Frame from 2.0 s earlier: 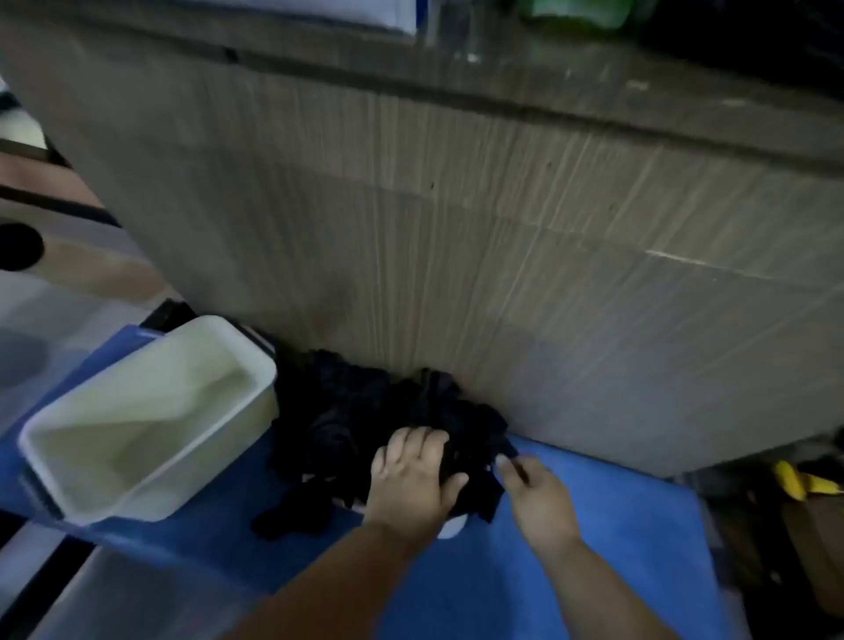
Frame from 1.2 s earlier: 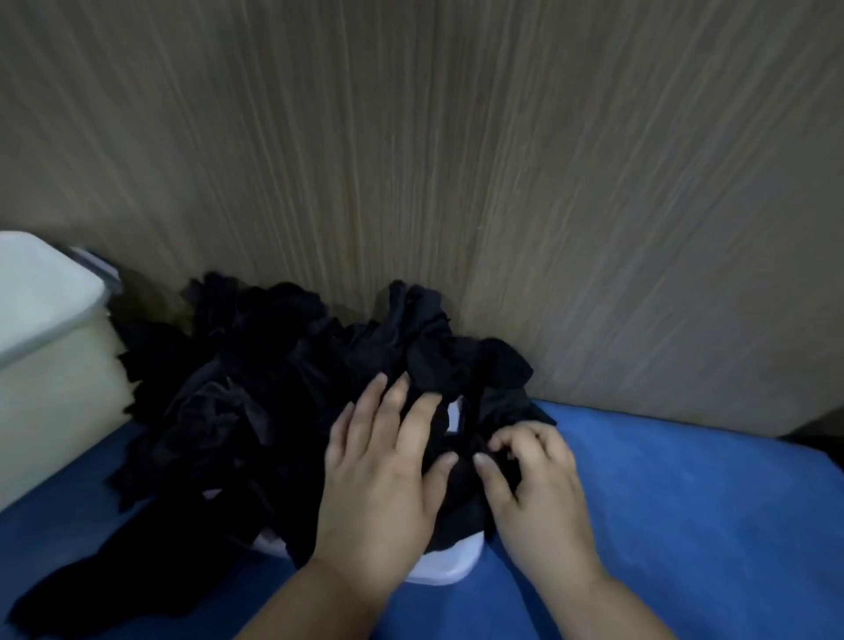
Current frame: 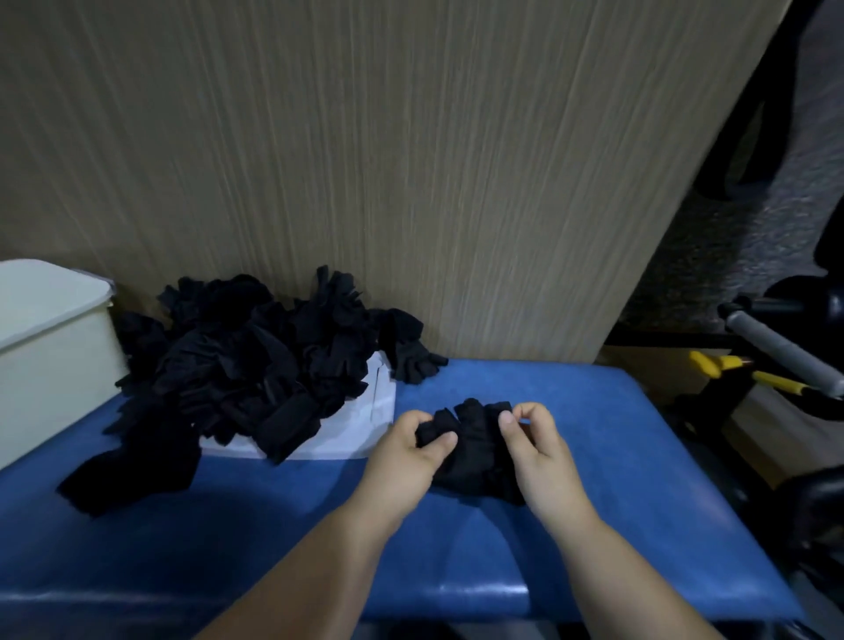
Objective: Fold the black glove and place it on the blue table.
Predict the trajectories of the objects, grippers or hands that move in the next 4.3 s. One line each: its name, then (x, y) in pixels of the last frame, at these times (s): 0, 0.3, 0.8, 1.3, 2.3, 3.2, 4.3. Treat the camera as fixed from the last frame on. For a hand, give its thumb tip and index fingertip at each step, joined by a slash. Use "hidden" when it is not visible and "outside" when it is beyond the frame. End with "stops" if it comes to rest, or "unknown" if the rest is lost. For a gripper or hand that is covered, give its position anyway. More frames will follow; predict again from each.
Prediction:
black fingerless glove: (472, 451) (476, 449) (494, 476) (503, 496) (598, 506) (582, 497) (630, 481)
left hand: (452, 433)/(447, 430) (441, 418)/(438, 423) (469, 427)/(456, 412) (481, 473)/(444, 406) (589, 476)/(586, 435) (584, 506)/(548, 446) (395, 422)/(388, 389)
right hand: (499, 415)/(503, 426) (483, 491)/(485, 442) (508, 453)/(507, 449) (522, 459)/(546, 448) (638, 497)/(624, 461) (623, 476)/(632, 480) (401, 359)/(420, 340)

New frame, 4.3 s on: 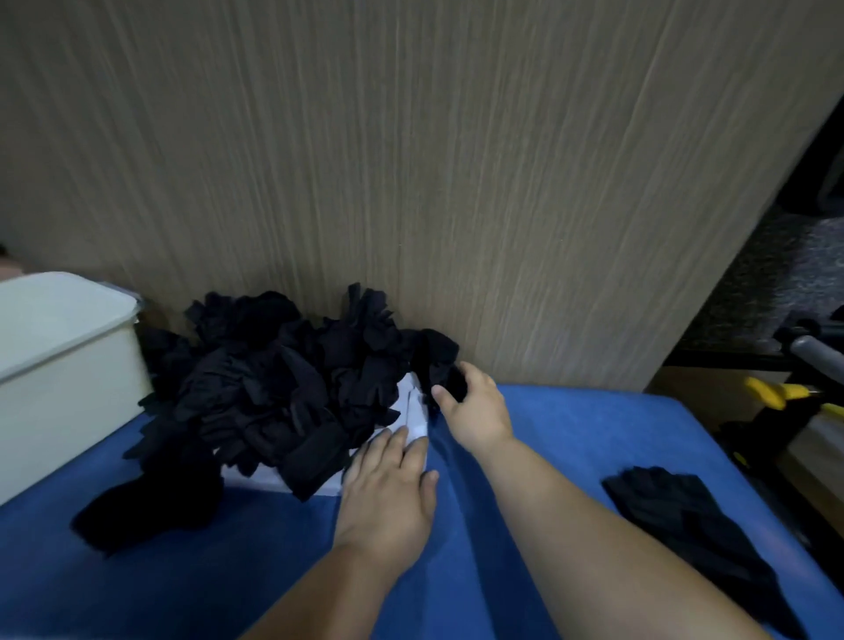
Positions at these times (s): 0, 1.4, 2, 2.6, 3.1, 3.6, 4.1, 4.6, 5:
black fingerless glove: (692, 530) (692, 530) (692, 530) (692, 530) (692, 530) (692, 530) (692, 530) (676, 532) (657, 527)
black fingerless glove: (440, 366) (548, 555) (563, 520) (560, 545) (571, 571) (564, 578) (564, 568) (590, 588) (590, 588)
left hand: (430, 458)/(422, 419) (509, 502)/(510, 516) (538, 489)/(540, 471) (511, 483)/(485, 506) (535, 509)/(522, 485) (528, 524)/(534, 481) (544, 546)/(536, 495) (550, 551)/(538, 496) (551, 554)/(539, 497)
right hand: (436, 385)/(455, 364) (575, 555)/(542, 534) (596, 475)/(571, 488) (584, 507)/(566, 488) (578, 508)/(578, 516) (565, 528)/(558, 484) (566, 539)/(566, 492) (750, 529)/(746, 509) (712, 546)/(743, 581)

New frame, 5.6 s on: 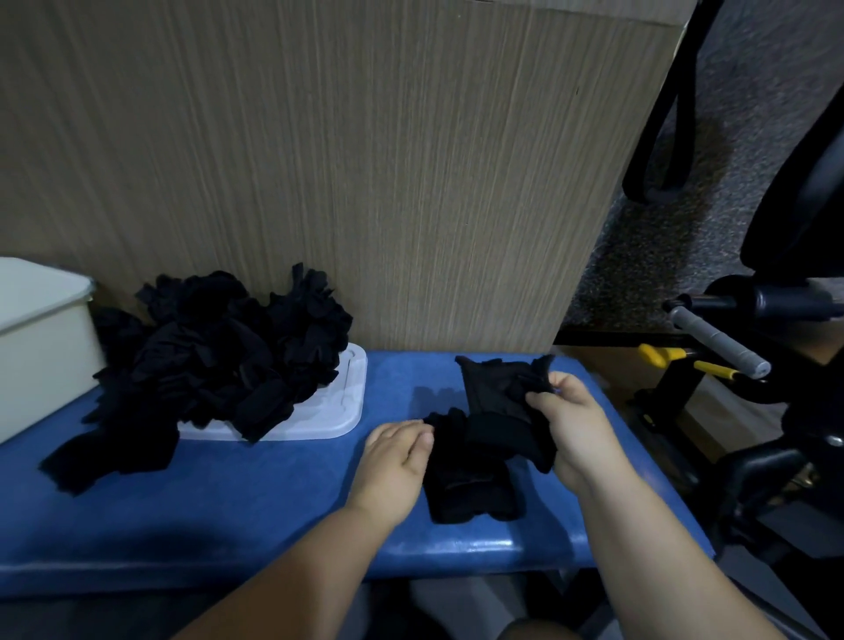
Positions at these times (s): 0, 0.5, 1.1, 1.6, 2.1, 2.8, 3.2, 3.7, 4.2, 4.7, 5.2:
black fingerless glove: (509, 406) (463, 461) (466, 464) (463, 469) (468, 468) (463, 452) (462, 420) (450, 432) (441, 431) (442, 435) (460, 430)
black fingerless glove: (470, 480) hidden hidden hidden hidden (472, 485) (460, 436) (450, 431) (441, 430) (441, 435) (460, 429)
left hand: (425, 428)/(433, 421) (429, 438)/(413, 403) (428, 452)/(437, 422) (447, 466)/(456, 435) (416, 484)/(444, 448) (437, 491)/(446, 460) (431, 422)/(425, 440) (415, 411)/(406, 406) (430, 409)/(429, 383) (415, 418)/(406, 379) (447, 420)/(433, 399)
right hand: (526, 396)/(527, 387) (477, 438)/(485, 422) (494, 449)/(493, 408) (476, 457)/(473, 422) (533, 480)/(493, 455) (494, 474)/(483, 464) (485, 463)/(480, 445) (463, 417)/(484, 436) (454, 424)/(447, 396) (453, 425)/(469, 406) (470, 423)/(484, 419)

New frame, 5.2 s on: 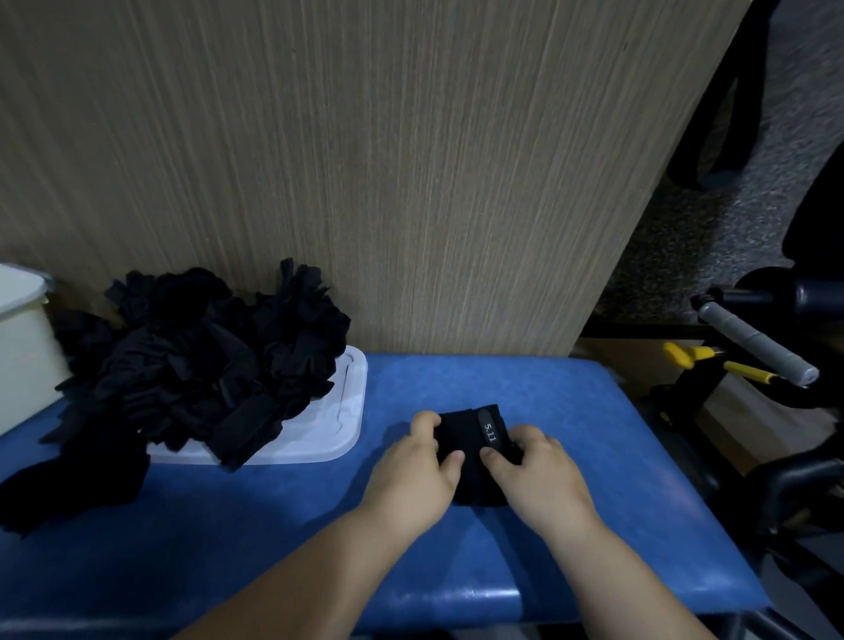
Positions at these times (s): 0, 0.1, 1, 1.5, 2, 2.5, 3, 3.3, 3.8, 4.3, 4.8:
black fingerless glove: (473, 454) (481, 448) (549, 370) (556, 366) (547, 368) (547, 362) stops
black fingerless glove: (473, 454) (481, 448) (549, 370) (556, 366) (547, 368) (547, 362) stops
black fingerless glove: hidden hidden hidden hidden hidden hidden hidden (307, 343) (303, 349) (356, 352) (448, 443)
left hand: (458, 444)/(442, 416) (465, 436)/(446, 415) (541, 367)/(533, 337) (550, 361)/(547, 343) (542, 361)/(539, 341) (537, 354)/(527, 333) (357, 393)/(357, 371) (291, 405)/(283, 381) (267, 372)/(267, 346) (318, 371)/(320, 350) (439, 400)/(445, 394)
right hand: (485, 447)/(500, 441) (494, 443)/(510, 436) (561, 359)/(583, 339) (569, 359)/(568, 336) (563, 360)/(564, 344) (573, 348)/(571, 334) (452, 384)/(445, 387) (355, 387)/(351, 383) (298, 357)/(315, 362) (382, 373)/(389, 374) (463, 436)/(463, 435)

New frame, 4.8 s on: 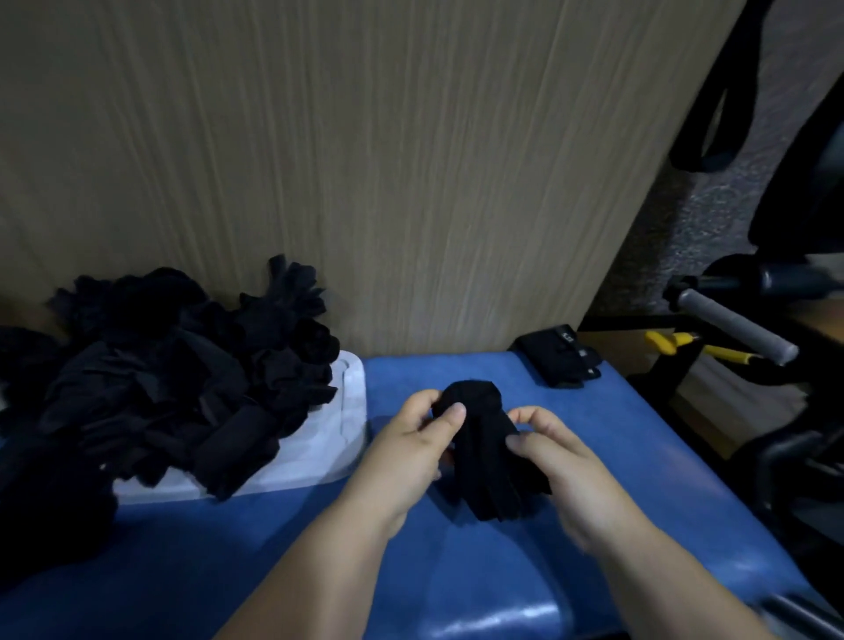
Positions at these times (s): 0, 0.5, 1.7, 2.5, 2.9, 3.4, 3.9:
black fingerless glove: (483, 449) (513, 414) (498, 442) (506, 427) (521, 418) (506, 421) (475, 419)
left hand: (463, 402)/(467, 395) (484, 450)/(520, 420) (460, 425)/(474, 424) (474, 406)/(478, 409) (495, 431)/(487, 442) (500, 403)/(483, 433) (430, 392)/(447, 395)
right hand: (497, 440)/(492, 438) (517, 427)/(511, 410) (505, 449)/(537, 451) (515, 456)/(506, 417) (539, 437)/(550, 427) (530, 442)/(534, 430) (534, 450)/(510, 418)

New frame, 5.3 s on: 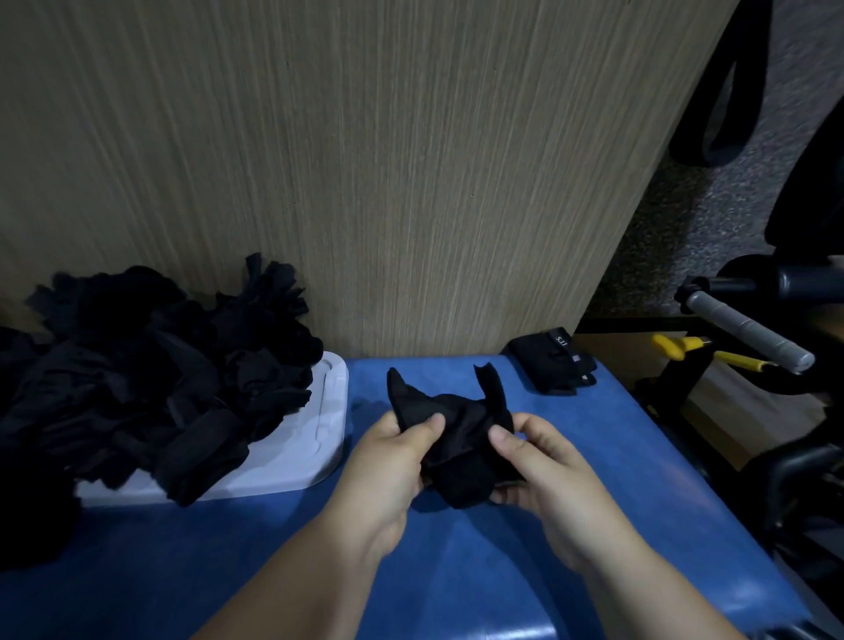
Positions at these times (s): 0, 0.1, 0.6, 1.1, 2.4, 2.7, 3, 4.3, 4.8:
black fingerless glove: (458, 441) (462, 442) (491, 462) (484, 466) (592, 477) (587, 473) (579, 475) (590, 493) (590, 493)
black fingerless glove: hidden hidden hidden hidden hidden hidden hidden (282, 414) (383, 442)
left hand: (440, 415)/(454, 409) (444, 421)/(457, 405) (456, 439)/(413, 384) (488, 473)/(472, 417) (581, 527)/(579, 472) (575, 529)/(575, 469) (519, 512)/(515, 454) (257, 402)/(249, 374) (375, 451)/(368, 418)
right hand: (488, 434)/(480, 437) (486, 434)/(486, 441) (525, 452)/(523, 451) (506, 472)/(480, 443) (589, 468)/(590, 415) (584, 483)/(585, 433) (574, 450)/(569, 413) (313, 396)/(307, 407) (426, 417)/(416, 431)

